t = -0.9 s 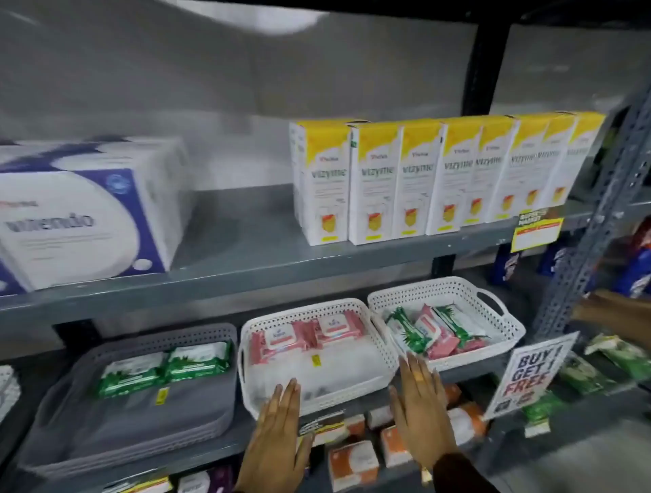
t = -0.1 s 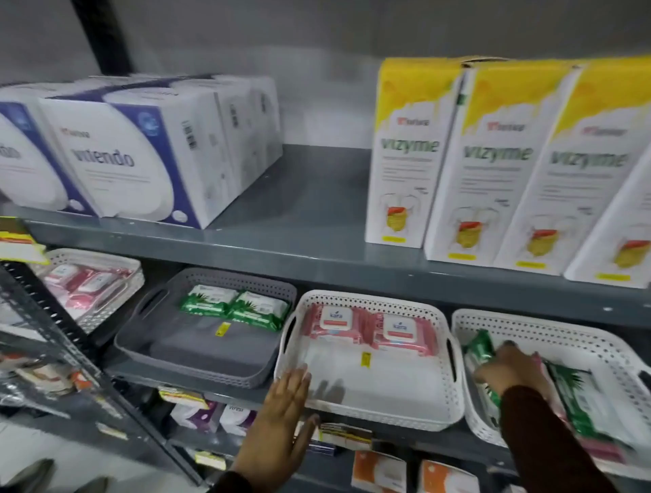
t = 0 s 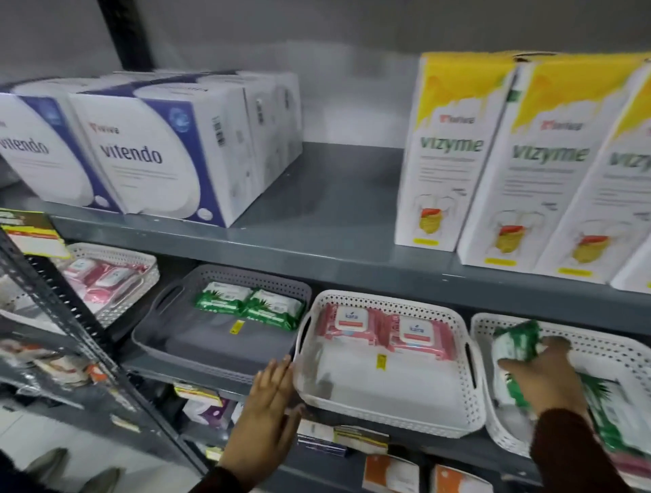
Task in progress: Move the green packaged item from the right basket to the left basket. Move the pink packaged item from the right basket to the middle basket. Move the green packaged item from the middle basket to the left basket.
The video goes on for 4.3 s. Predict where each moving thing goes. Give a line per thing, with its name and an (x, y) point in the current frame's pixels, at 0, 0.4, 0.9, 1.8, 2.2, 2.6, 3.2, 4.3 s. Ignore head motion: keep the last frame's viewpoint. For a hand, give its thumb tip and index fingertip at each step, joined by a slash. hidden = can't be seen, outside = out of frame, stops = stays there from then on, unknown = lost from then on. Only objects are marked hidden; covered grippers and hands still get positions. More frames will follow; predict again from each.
green wipes pack: (514, 361) (329, 321) (262, 322) stops
pink Kara wipes pack: (562, 403) (562, 403) (562, 403) (544, 401) (531, 395) (419, 345) (417, 360) (423, 362)
green wipes pack: (613, 412) (613, 412) (613, 412) (613, 412) (613, 412) (613, 412) (613, 412) (309, 334)
left hand: (301, 406)/(293, 363) (252, 386)/(254, 358) (232, 399)/(238, 364) (398, 449)/(395, 412) (383, 443)/(389, 407) (385, 447)/(389, 412) (414, 455)/(405, 423) (265, 375)/(268, 345)
right hand: (496, 366)/(543, 353) (322, 307)/(341, 304) (281, 329)/(280, 304) (530, 394)/(574, 388) (514, 387)/(551, 371) (420, 344)/(425, 346) (458, 364)/(465, 350) (308, 365)/(323, 322)

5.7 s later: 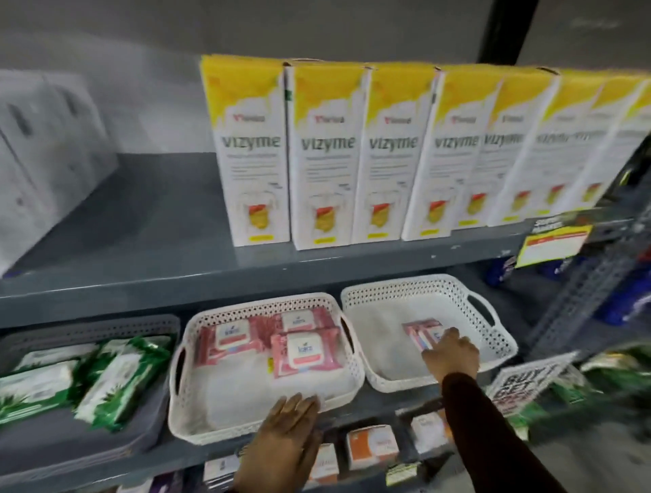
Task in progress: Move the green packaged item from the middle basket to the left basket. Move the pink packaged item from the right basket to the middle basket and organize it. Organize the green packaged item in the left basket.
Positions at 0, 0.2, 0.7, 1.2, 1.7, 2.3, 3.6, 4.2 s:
green wipes pack: (122, 382) (122, 382) (122, 382) (122, 382) (122, 382) (119, 388) (87, 404) (106, 405)
green wipes pack: (36, 391) (36, 391) (36, 391) (36, 391) (36, 391) (33, 390) outside outside
pink Kara wipes pack: (428, 337) (429, 338) (247, 344) (227, 362) (237, 374) stops
left hand: (316, 431)/(318, 410) (325, 434)/(327, 403) (276, 449)/(282, 409) (247, 383)/(243, 346) (262, 383)/(257, 347) (36, 406)/(44, 360) (46, 418)/(48, 367) (234, 392)/(240, 361)
right hand: (428, 356)/(448, 346) (424, 348)/(448, 329) (264, 368)/(257, 335) (273, 361)/(278, 322) (286, 381)/(287, 342) (140, 386)/(91, 375) (97, 399)/(114, 354) (306, 378)/(292, 360)

